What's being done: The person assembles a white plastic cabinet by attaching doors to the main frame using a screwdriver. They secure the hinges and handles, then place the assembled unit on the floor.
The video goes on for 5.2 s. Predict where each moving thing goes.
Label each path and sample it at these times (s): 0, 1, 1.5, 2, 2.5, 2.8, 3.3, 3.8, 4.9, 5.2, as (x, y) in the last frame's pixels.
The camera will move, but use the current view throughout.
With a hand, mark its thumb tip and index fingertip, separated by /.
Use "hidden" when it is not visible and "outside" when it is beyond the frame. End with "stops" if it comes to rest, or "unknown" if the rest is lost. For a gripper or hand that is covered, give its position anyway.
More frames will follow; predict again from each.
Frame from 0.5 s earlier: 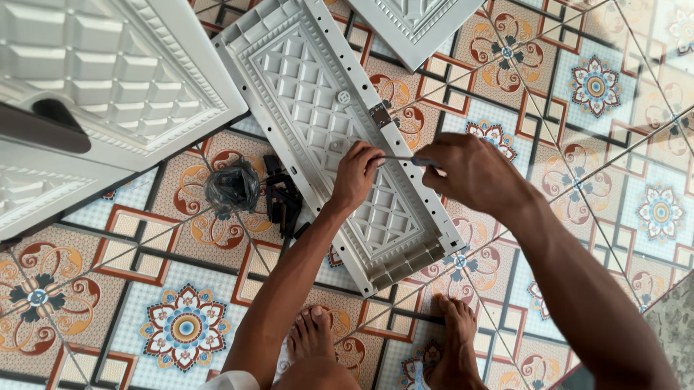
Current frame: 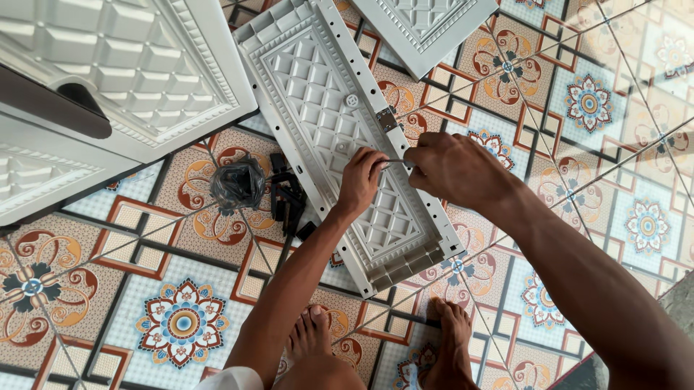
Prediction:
long white plastic cabinet door panel: (343, 143) (343, 143) (330, 155) (330, 157) (318, 178) (324, 177) (334, 164) (334, 171) (327, 189) (316, 198)
screwdriver with blue and grey handle: (408, 161) hidden hidden hidden (390, 179) (399, 173) (432, 163) (423, 171) (419, 177) (419, 164)
left hand: (384, 163)/(384, 158) (381, 158)/(381, 145) (318, 194)/(283, 187) (304, 186)/(267, 154) (323, 221)/(287, 218) (335, 216)/(301, 210) (341, 201)/(307, 195) (339, 205)/(304, 199) (333, 205)/(293, 203) (336, 196)/(309, 185)
right hand: (412, 173)/(416, 166) (400, 161)/(399, 159) (393, 173)/(391, 166) (387, 187)/(383, 176) (396, 180)/(398, 178) (424, 176)/(408, 170) (432, 165)/(440, 160) (437, 179)/(432, 175) (423, 175)/(436, 175) (425, 161)/(428, 154)

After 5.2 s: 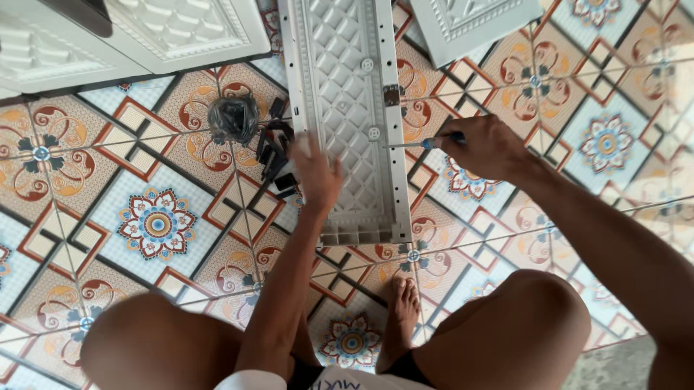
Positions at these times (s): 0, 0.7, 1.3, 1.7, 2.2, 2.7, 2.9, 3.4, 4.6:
screwdriver with blue and grey handle: (429, 143) (428, 153) (426, 134) (425, 138) (426, 143) (413, 132) (420, 131) (406, 139) (371, 123)
left hand: (341, 157)/(319, 139) (395, 211)/(397, 188) (363, 141)/(365, 135) (373, 136)/(376, 130) (370, 134)/(371, 128) (367, 137)/(369, 130) (366, 136)/(366, 129) (366, 136)/(366, 127) (377, 135)/(376, 129)
right hand: (437, 141)/(440, 137) (439, 156)/(447, 155) (450, 138)/(444, 141) (450, 148)/(444, 146) (450, 153)/(444, 149) (428, 151)/(432, 144) (436, 142)/(441, 129) (424, 150)/(422, 137) (378, 117)/(376, 108)

